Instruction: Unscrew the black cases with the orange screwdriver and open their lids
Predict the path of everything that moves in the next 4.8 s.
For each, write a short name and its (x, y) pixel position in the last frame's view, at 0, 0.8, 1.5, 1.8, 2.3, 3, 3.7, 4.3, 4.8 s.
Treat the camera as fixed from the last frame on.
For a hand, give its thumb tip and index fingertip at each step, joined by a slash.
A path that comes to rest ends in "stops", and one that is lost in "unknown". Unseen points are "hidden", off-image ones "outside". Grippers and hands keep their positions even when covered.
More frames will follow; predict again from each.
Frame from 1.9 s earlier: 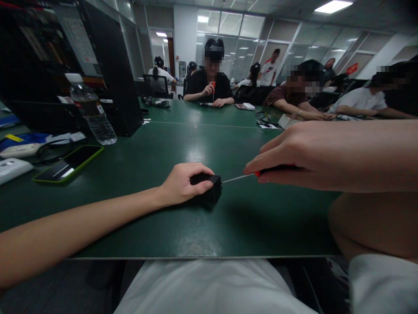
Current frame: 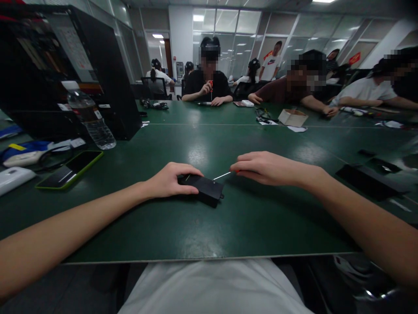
orange and black screwdriver: (236, 171) (224, 176) (221, 179) (215, 176) hidden hidden (222, 180) (221, 180) (213, 178)
flat black case lid: (205, 184) (208, 185) (207, 185) (208, 185) (208, 187) (209, 185) (207, 185) (196, 164) (189, 157)
left hand: (200, 194)/(204, 179) (203, 196)/(207, 179) (203, 195)/(207, 178) (203, 197)/(207, 180) (203, 202)/(211, 181) (203, 199)/(211, 180) (203, 195)/(206, 180) (194, 154)/(198, 167) (185, 151)/(191, 154)
right hand: (238, 174)/(231, 175) (229, 181)/(219, 175) (223, 185)/(210, 180) (225, 180)/(212, 176) (221, 178)/(210, 177) (223, 179)/(212, 179) (226, 183)/(215, 178) (225, 184)/(217, 179) (221, 180)/(213, 177)

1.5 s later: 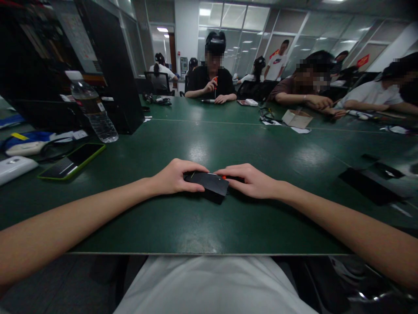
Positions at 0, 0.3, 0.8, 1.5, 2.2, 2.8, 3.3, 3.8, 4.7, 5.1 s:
orange and black screwdriver: (223, 176) (217, 173) hidden hidden (224, 178) (223, 178) (215, 175) (222, 186) stops
black case with green circuit board: (209, 188) (210, 188) (209, 190) (210, 190) (209, 190) (206, 189) (206, 189) (203, 194) (329, 156) (329, 159)
flat black case lid: (209, 181) (210, 182) (210, 183) (211, 182) (209, 182) (199, 160) (191, 153) (195, 152) (201, 160) (214, 170)
left hand: (205, 192)/(209, 175) (205, 193)/(209, 177) (205, 199)/(213, 178) (205, 195)/(213, 177) (204, 191)/(208, 177) (197, 150)/(200, 163) (187, 147)/(193, 150) (193, 155)/(193, 152) (198, 165)/(197, 157) (211, 173)/(209, 170)
right hand: (225, 182)/(212, 177) (227, 178)/(214, 173) (223, 176)/(212, 175) (225, 177)/(214, 176) (227, 181)/(217, 175) (226, 181)/(219, 177) (224, 178)/(215, 174) (208, 203)/(198, 187) (315, 140)/(339, 142) (250, 142)/(246, 144)

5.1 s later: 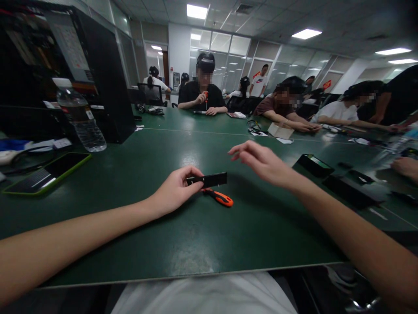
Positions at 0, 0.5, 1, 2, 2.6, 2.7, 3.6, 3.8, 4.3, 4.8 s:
flat black case lid: (208, 181) (214, 189) (316, 147) (313, 160) (312, 159) (312, 159) (312, 159) (315, 162) (318, 165) (318, 165)
closed black case: (347, 192) (347, 192) (347, 192) (347, 192) (347, 192) (347, 192) (347, 192) (347, 192) (347, 192) (315, 194)
left hand: (205, 184)/(203, 180) (208, 194)/(212, 188) (206, 197)/(212, 198) (206, 198)/(212, 201) (206, 198)/(211, 202) (206, 198)/(211, 202) (205, 199)/(211, 203) (205, 199)/(211, 203) (197, 192)/(206, 189) (198, 188)/(201, 190)
right hand: (242, 152)/(238, 154) (225, 190)/(232, 191) (312, 148)/(318, 148) (314, 161)/(315, 161) (304, 156)/(306, 154) unknown

